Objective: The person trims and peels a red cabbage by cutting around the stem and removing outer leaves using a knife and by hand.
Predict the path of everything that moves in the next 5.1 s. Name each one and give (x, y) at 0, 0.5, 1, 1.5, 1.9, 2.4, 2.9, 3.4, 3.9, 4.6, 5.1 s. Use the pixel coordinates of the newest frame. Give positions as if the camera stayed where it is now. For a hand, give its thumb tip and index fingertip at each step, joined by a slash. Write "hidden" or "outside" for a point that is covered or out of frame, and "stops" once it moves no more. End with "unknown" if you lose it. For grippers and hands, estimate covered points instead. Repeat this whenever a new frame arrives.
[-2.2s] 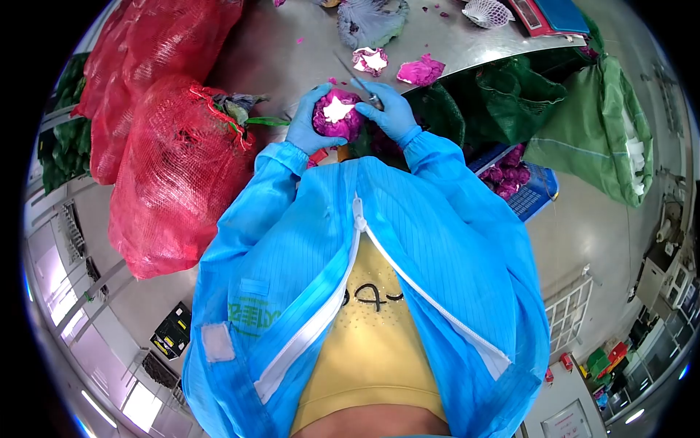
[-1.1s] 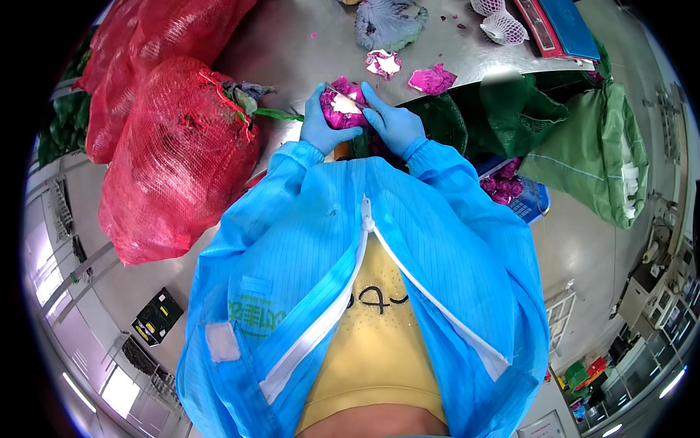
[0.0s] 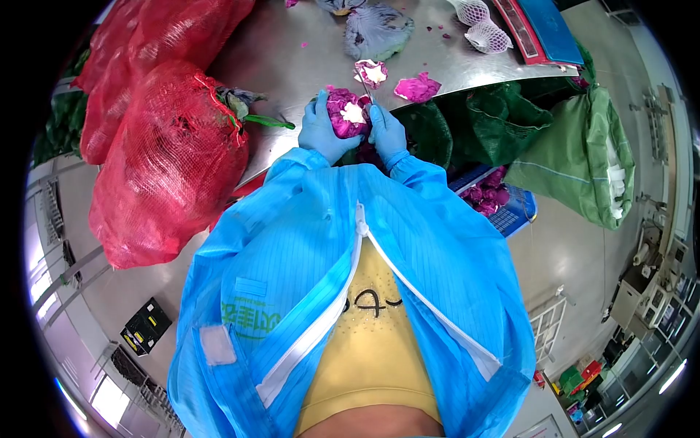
red cabbage head: (342, 113) (342, 115) (330, 125) (338, 114) (335, 113) (335, 112) (339, 111) (339, 107) (337, 107) (333, 105) (315, 100)
curved-blade knife: (367, 95) (375, 92) (406, 99) (378, 111) (352, 101) (359, 106) (378, 91) (385, 110) (349, 97) (385, 114) (355, 96)
right hand: (371, 109)/(370, 108) (360, 99)/(367, 102) (391, 97)/(393, 100) (371, 117)/(380, 100) (348, 124)/(357, 104) (346, 125)/(356, 107) (366, 117)/(371, 110) (362, 120)/(379, 100) (354, 112)/(358, 102) (363, 120)/(384, 98) (332, 123)/(356, 93)

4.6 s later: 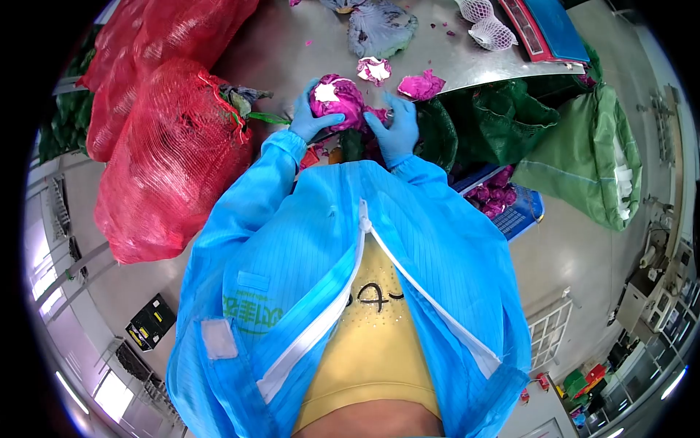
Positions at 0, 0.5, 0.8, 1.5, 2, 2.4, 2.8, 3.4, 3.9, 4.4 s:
red cabbage head: (336, 102) (318, 97) (335, 109) (338, 115) (348, 121) (342, 116) (324, 120) (329, 122) (325, 119) (313, 128)
curved-blade knife: (388, 111) (358, 93) (372, 111) (356, 102) (429, 90) (388, 104) (356, 104) (343, 99) (382, 115) (342, 95)
purple cabbage leaf: hidden hidden hidden (350, 94) (402, 90) hidden hidden hidden hidden hidden
left hand: (345, 120)/(319, 85) (325, 92)/(295, 94) (321, 92)/(324, 106) (329, 96)/(334, 107) (352, 135)/(343, 98) (340, 143)/(339, 90) (331, 141)/(300, 96) (337, 141)/(319, 96) (329, 133)/(306, 96) (312, 136)/(294, 131)
right hand: (365, 117)/(387, 95) (335, 120)/(360, 90) (354, 119)/(368, 104) (364, 117)/(367, 97) (420, 96)/(427, 91) (375, 107)/(379, 93) (338, 119)/(345, 102) (339, 123)/(349, 104) (376, 129)/(382, 117) (333, 108)/(330, 105)

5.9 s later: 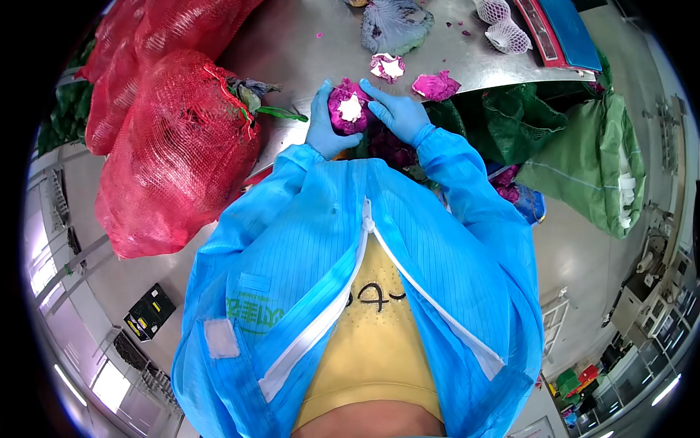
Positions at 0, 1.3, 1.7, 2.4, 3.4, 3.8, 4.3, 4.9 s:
red cabbage head: (349, 108) (363, 97) (367, 97) (366, 107) (364, 113) (351, 120) stops
curved-blade knife: (364, 100) (381, 82) (384, 81) (409, 68) (389, 76) (401, 78) (376, 103) (388, 87)
left hand: (360, 135)/(327, 84) (379, 119)/(337, 77) (380, 119)/(339, 79) (374, 132)/(343, 80) (373, 141)/(353, 88) (359, 147)/(334, 99) (359, 146)/(334, 94) (363, 142)/(335, 93)
right hand: (370, 107)/(364, 85) (380, 95)/(384, 83) (386, 92)/(388, 83) (392, 85)/(406, 81) (394, 84)/(395, 76) (388, 93)/(400, 92) (362, 110)/(377, 94) (376, 111)/(384, 105)

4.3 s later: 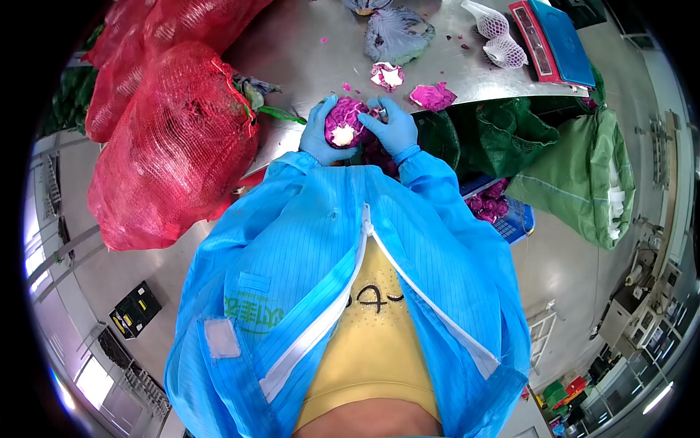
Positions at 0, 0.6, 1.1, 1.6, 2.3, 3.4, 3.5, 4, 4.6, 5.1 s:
red cabbage head: (347, 123) (351, 122) (343, 110) (347, 105) (345, 104) (329, 112) (329, 113) (344, 120) (351, 127) (339, 122)
curved-blade knife: (375, 109) (387, 95) (371, 103) (350, 108) (413, 112) (365, 101) (379, 98) (413, 103) (402, 106) (420, 96)
purple cabbage leaf: hidden hidden hidden hidden hidden hidden (365, 118) (403, 137) hidden hidden
purple cabbage leaf: hidden hidden hidden hidden hidden hidden hidden hidden (379, 103) (399, 116)
left hand: (355, 151)/(335, 99) (359, 147)/(336, 97) (356, 133)/(325, 90) (356, 126)/(330, 85) (360, 121)/(332, 84) (322, 104)/(308, 106) (319, 103)/(316, 103) (319, 99)/(346, 105) (343, 119)/(347, 103) (320, 106)/(347, 102)
right hand: (361, 116)/(376, 101) (374, 117)/(382, 112) (353, 122)/(357, 89) (369, 110)/(359, 91) (401, 111)/(410, 103) (357, 125)/(366, 111) (371, 123)/(378, 112) (397, 119)/(411, 104) (390, 106)/(396, 100) (409, 109)/(422, 101)

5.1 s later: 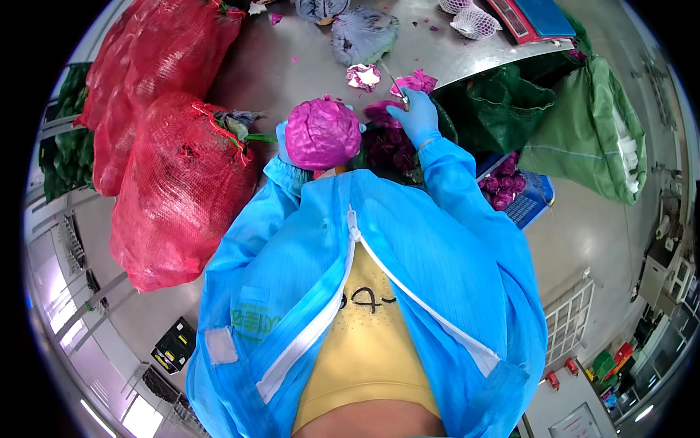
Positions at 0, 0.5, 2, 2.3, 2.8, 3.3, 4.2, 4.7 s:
red cabbage head: (323, 134) (333, 110) (328, 111) (327, 109) (337, 107) (339, 106) (343, 106) (345, 106)
curved-blade knife: (398, 89) (389, 88) (361, 110) (340, 104) (351, 98) (350, 99) (350, 97) (350, 90)
left hand: (299, 123)/(326, 112) (306, 96)/(327, 98) (342, 120)/(311, 95) (346, 128)/(309, 93) (352, 128)/(321, 88) (354, 124)/(330, 83) stops
right hand: (390, 104)/(402, 93) (372, 98)/(369, 92) (354, 114)/(361, 97) (343, 113)/(346, 93) (351, 110)/(355, 93) (351, 107)/(356, 90) (352, 106)/(362, 92) (356, 103)/(357, 94)

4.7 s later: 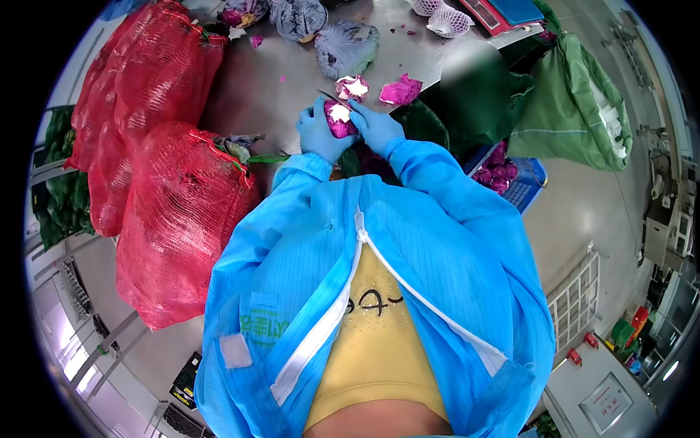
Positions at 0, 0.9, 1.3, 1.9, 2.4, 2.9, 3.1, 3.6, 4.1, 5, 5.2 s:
red cabbage head: (340, 118) (340, 115) (342, 115) (338, 127) (317, 135) (320, 135) (321, 136) (317, 135) (317, 140) (303, 140) (299, 144)
curved-blade knife: (342, 103) (344, 99) (344, 99) (361, 96) (346, 96) (334, 100) (342, 96) (365, 99) (333, 105) (346, 106) (347, 122)
left hand: (355, 137)/(323, 100) (356, 133)/(321, 97) (355, 134)/(323, 96) (351, 146)/(320, 105) (333, 155)/(294, 121) (334, 154)/(297, 120) (335, 154)/(297, 121) (335, 154)/(293, 122) (334, 162)/(295, 125) (313, 159)/(278, 126) (309, 167)/(276, 131)
right hand: (350, 115)/(349, 106) (352, 111)/(353, 99) (353, 109)/(353, 101) (349, 105)/(360, 101) (339, 119)/(347, 106) (332, 121)/(340, 118) (335, 120)/(343, 115) (356, 121)/(369, 117) (331, 123)/(340, 129) (344, 127)/(345, 127) (339, 129)/(346, 117)

